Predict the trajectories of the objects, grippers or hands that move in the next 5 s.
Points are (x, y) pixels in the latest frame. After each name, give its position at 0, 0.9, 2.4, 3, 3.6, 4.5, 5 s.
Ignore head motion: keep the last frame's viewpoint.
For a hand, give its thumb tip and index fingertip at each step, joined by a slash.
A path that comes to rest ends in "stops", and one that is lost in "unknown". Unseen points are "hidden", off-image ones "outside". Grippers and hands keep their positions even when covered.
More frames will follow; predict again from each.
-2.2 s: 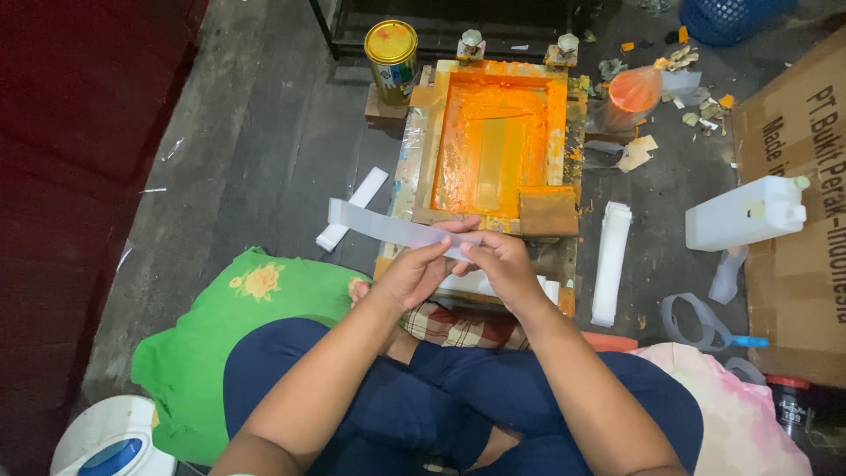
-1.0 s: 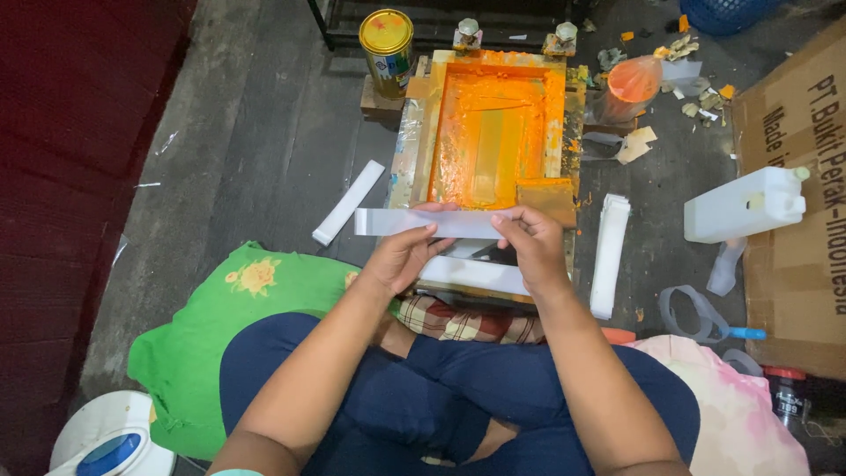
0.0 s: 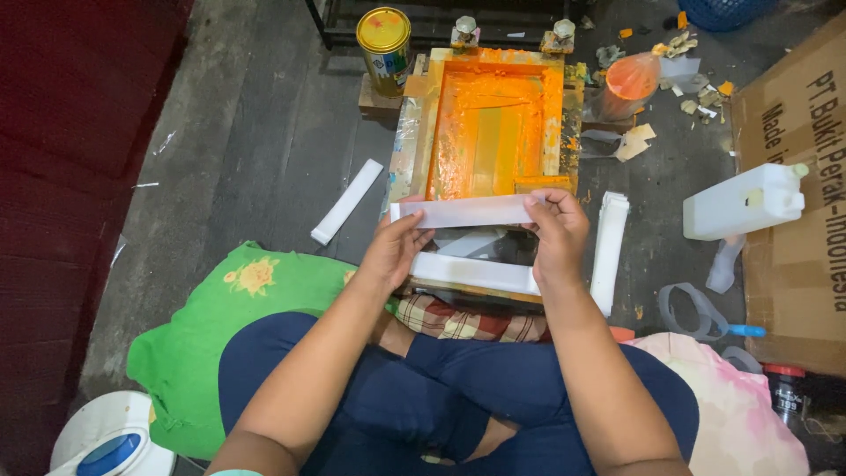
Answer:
translucent white plastic strip: (465, 212) (473, 201) (493, 210) (521, 230) (525, 236) (514, 240) (450, 217)
left hand: (421, 214)/(419, 201) (408, 216)/(404, 211) (418, 224)/(425, 192) (444, 223)/(444, 204) (456, 234)/(451, 206) (440, 226)/(435, 203) (382, 202)/(375, 190)
right hand: (529, 198)/(535, 194) (536, 207)/(536, 205) (542, 197)/(553, 181) (476, 223)/(482, 234) (470, 233)/(468, 215) (491, 233)/(482, 218) (503, 225)/(497, 209)

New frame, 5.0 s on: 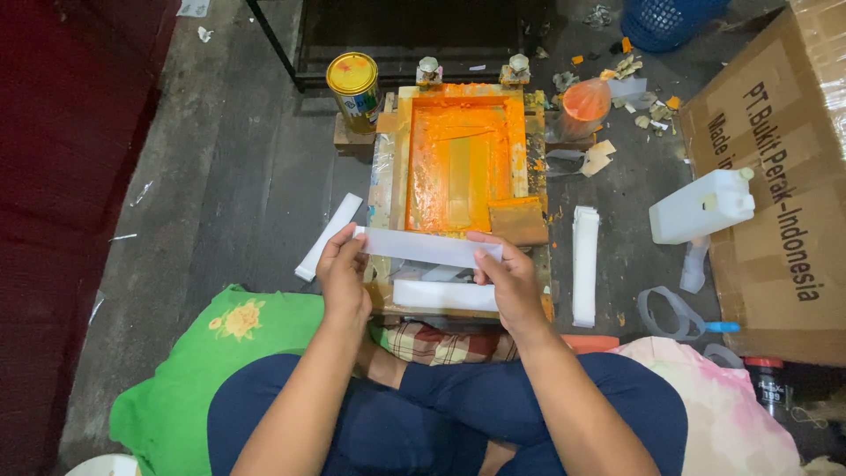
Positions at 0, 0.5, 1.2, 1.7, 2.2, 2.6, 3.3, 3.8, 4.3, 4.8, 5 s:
translucent white plastic strip: (428, 247) (425, 245) (398, 266) (388, 277) (398, 275) (402, 274) (430, 264) (446, 259) (459, 256) (471, 254) (477, 253)
left hand: (361, 238)/(354, 226) (349, 230)/(357, 217) (425, 264)/(438, 247) (445, 273)/(458, 268) (438, 264)/(454, 268) (434, 261)/(450, 259) (431, 261)/(444, 248) stops
right hand: (479, 251)/(472, 235) (482, 249)/(473, 232) (452, 266)/(444, 260) (433, 278)/(434, 280) (435, 278)/(434, 277) (450, 269)/(453, 274) (483, 250)/(484, 250) (500, 242)/(500, 242) (511, 236)/(513, 238) (527, 234)/(528, 236) (532, 234)/(534, 235)

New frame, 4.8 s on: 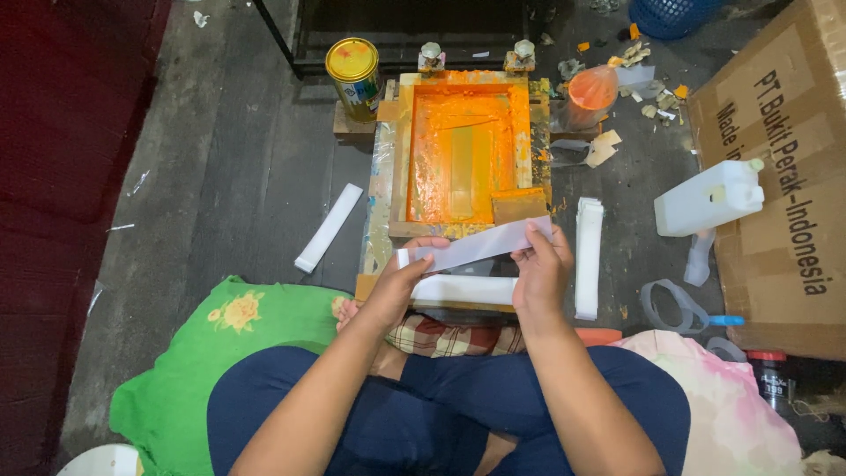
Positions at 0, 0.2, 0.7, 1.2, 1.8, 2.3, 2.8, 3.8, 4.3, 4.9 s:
translucent white plastic strip: (475, 246) (480, 246) (487, 245) (492, 257) (493, 256) (494, 249) (492, 242) (497, 275) (482, 284) (401, 270)
left hand: (438, 255)/(449, 243) (437, 257)/(448, 246) (442, 259)/(443, 237) (437, 266)/(434, 254) (427, 254)/(437, 236) (427, 251)/(424, 235) (427, 261)/(424, 235) (442, 326)/(459, 307) (432, 346)/(455, 332) (329, 293)/(333, 294)
right hand: (532, 226)/(533, 228) (537, 226)/(539, 227) (544, 228)/(549, 227) (556, 254)/(566, 254) (559, 257)/(567, 262) (566, 251)/(572, 253) (562, 227)/(566, 233) (544, 224)/(550, 237) (524, 227)/(533, 237) (461, 257)/(471, 253)

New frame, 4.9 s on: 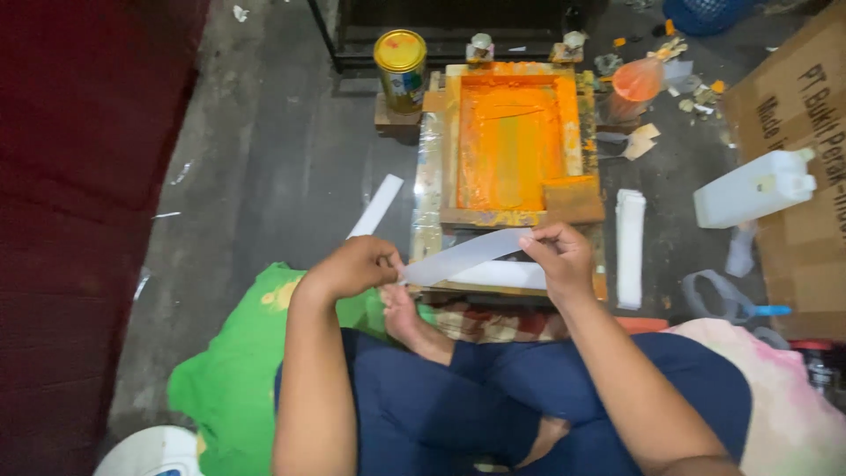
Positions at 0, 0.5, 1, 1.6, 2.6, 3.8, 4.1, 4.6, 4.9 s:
translucent white plastic strip: (465, 254) (359, 208) (360, 205) (361, 214) (352, 216) hidden hidden hidden hidden
left hand: (396, 275)/(398, 276) (318, 239)/(320, 234) (334, 224)/(335, 228) (344, 248)/(326, 234) (347, 240)/(321, 230) (500, 305)/(498, 257) (499, 300)/(500, 263) (492, 293)/(495, 268) (492, 292)/(495, 266)
right hand: (523, 242)/(534, 238) (406, 200)/(408, 192) (377, 164)/(373, 162) (390, 195)/(379, 180) (369, 206)/(361, 175) (557, 308)/(547, 255) (559, 296)/(548, 261) (558, 294)/(544, 271) (556, 295)/(545, 271)

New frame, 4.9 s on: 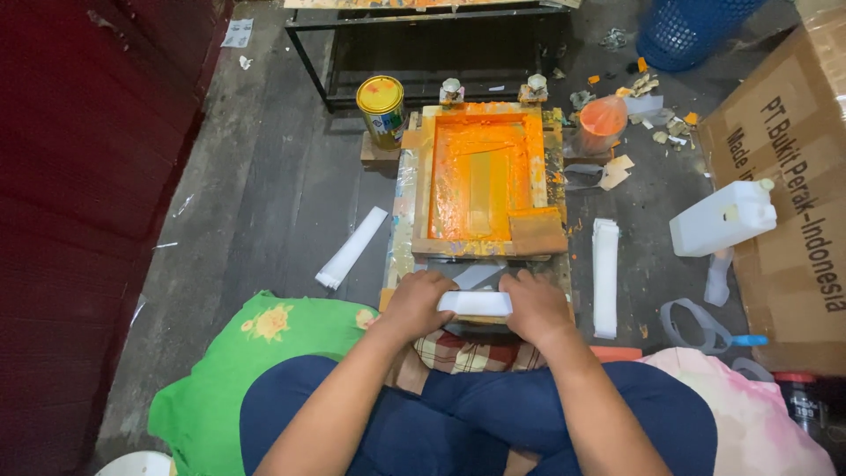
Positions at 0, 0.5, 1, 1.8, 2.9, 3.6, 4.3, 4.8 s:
translucent white plastic strip: hidden hidden hidden hidden hidden (480, 296) (481, 292) (477, 253)
left hand: (452, 315)/(456, 290) (453, 315)/(458, 289) (453, 315)/(456, 291) (453, 314)/(459, 291) (452, 314)/(457, 290) (453, 311)/(449, 300) (454, 297)/(448, 290) (433, 252)/(434, 252)
right hand: (516, 318)/(507, 294) (512, 316)/(511, 297) (511, 314)/(512, 298) (514, 315)/(509, 293) (515, 313)/(511, 291) (517, 315)/(513, 300) (512, 300)/(519, 302) (523, 263)/(523, 258)

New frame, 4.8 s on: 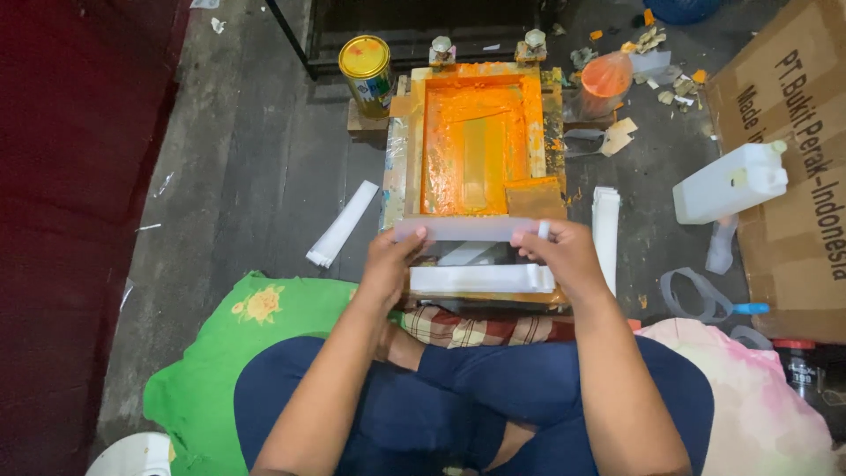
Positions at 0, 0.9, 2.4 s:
translucent white plastic strip: (471, 229) (478, 223) (523, 252)
left hand: (425, 229)/(425, 229) (411, 226)/(421, 222) (453, 257)/(455, 256)
right hand: (519, 238)/(519, 233) (514, 225)/(513, 236) (468, 257)/(460, 248)

